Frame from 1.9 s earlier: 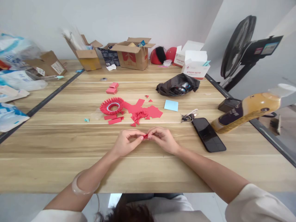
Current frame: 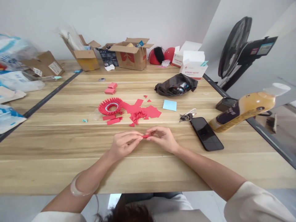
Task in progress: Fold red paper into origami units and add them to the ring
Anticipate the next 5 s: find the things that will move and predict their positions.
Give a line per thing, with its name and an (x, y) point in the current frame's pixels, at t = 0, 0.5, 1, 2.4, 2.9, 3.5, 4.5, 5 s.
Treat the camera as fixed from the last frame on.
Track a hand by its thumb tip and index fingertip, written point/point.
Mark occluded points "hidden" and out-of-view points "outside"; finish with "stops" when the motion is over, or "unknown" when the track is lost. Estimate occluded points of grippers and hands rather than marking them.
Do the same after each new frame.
right hand: (147, 140)/(146, 134) (149, 139)/(148, 140) (148, 138)/(148, 137) (145, 144)/(143, 137) (149, 133)/(148, 135) (147, 139)/(143, 138) (148, 137)/(142, 135) (145, 137)/(144, 140)

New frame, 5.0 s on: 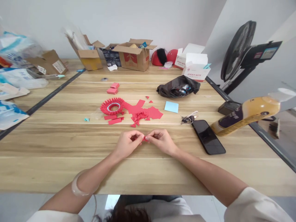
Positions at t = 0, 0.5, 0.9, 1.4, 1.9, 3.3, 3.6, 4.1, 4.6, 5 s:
small red folded paper unit: (144, 139) (148, 146) (148, 142) (143, 134) (143, 136) (144, 135) stops
left hand: (145, 136)/(144, 141) (148, 143)/(145, 150) (147, 142)/(145, 148) (144, 135)/(144, 139) (146, 138)/(143, 144) (148, 140)/(146, 146) stops

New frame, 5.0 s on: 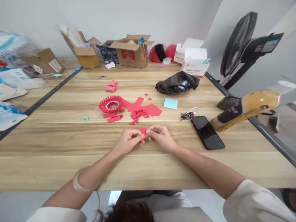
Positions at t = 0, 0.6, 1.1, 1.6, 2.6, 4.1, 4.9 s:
left hand: (146, 136)/(145, 142) (145, 135)/(144, 143) (145, 135)/(144, 144) (143, 137)/(142, 143) (145, 134)/(143, 138) (144, 133)/(144, 132) (144, 133)/(144, 134)
right hand: (146, 132)/(147, 133) (145, 135)/(149, 138) (145, 135)/(148, 138) (145, 135)/(147, 138) (143, 138)/(144, 141) (147, 132)/(146, 136) (148, 131)/(147, 133)

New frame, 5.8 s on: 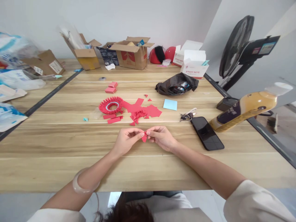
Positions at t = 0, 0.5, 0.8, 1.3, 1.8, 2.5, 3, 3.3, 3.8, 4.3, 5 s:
small red folded paper unit: (145, 136) (145, 137) (144, 135) (147, 136) (144, 130) stops
left hand: (144, 135)/(145, 136) (145, 136)/(146, 137) (144, 134)/(144, 134) (145, 136)/(146, 135) (142, 132)/(143, 129) (142, 132)/(142, 130) (142, 132)/(143, 132) (142, 133)/(143, 132) (143, 135)/(144, 135) (142, 133)/(142, 132) (145, 135)/(145, 133)

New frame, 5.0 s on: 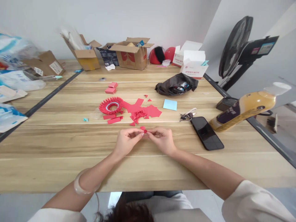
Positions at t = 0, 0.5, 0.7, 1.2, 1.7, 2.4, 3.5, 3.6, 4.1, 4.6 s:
right hand: (148, 134)/(146, 133) (148, 138)/(143, 137) (148, 138)/(143, 139) (146, 134)/(144, 137) (147, 134)/(145, 139) (147, 133)/(147, 139) (149, 137)/(143, 137) (148, 136)/(144, 137) (147, 135)/(149, 133) (146, 135)/(146, 137)

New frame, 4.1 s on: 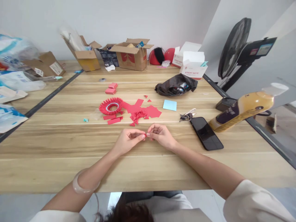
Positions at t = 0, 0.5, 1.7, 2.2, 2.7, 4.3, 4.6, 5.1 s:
red paper strip: (114, 121) (114, 121) (114, 121) (114, 121) (114, 121) hidden (116, 121) (126, 124)
left hand: (146, 137)/(147, 135) (145, 136)/(144, 134) (144, 132)/(143, 130) (143, 136)/(145, 135) (142, 136)/(144, 136) unknown
right hand: (146, 135)/(149, 133) (146, 135)/(146, 137) (142, 138)/(143, 133) (145, 135)/(143, 137) (146, 136)/(143, 137) (146, 135)/(148, 140) stops

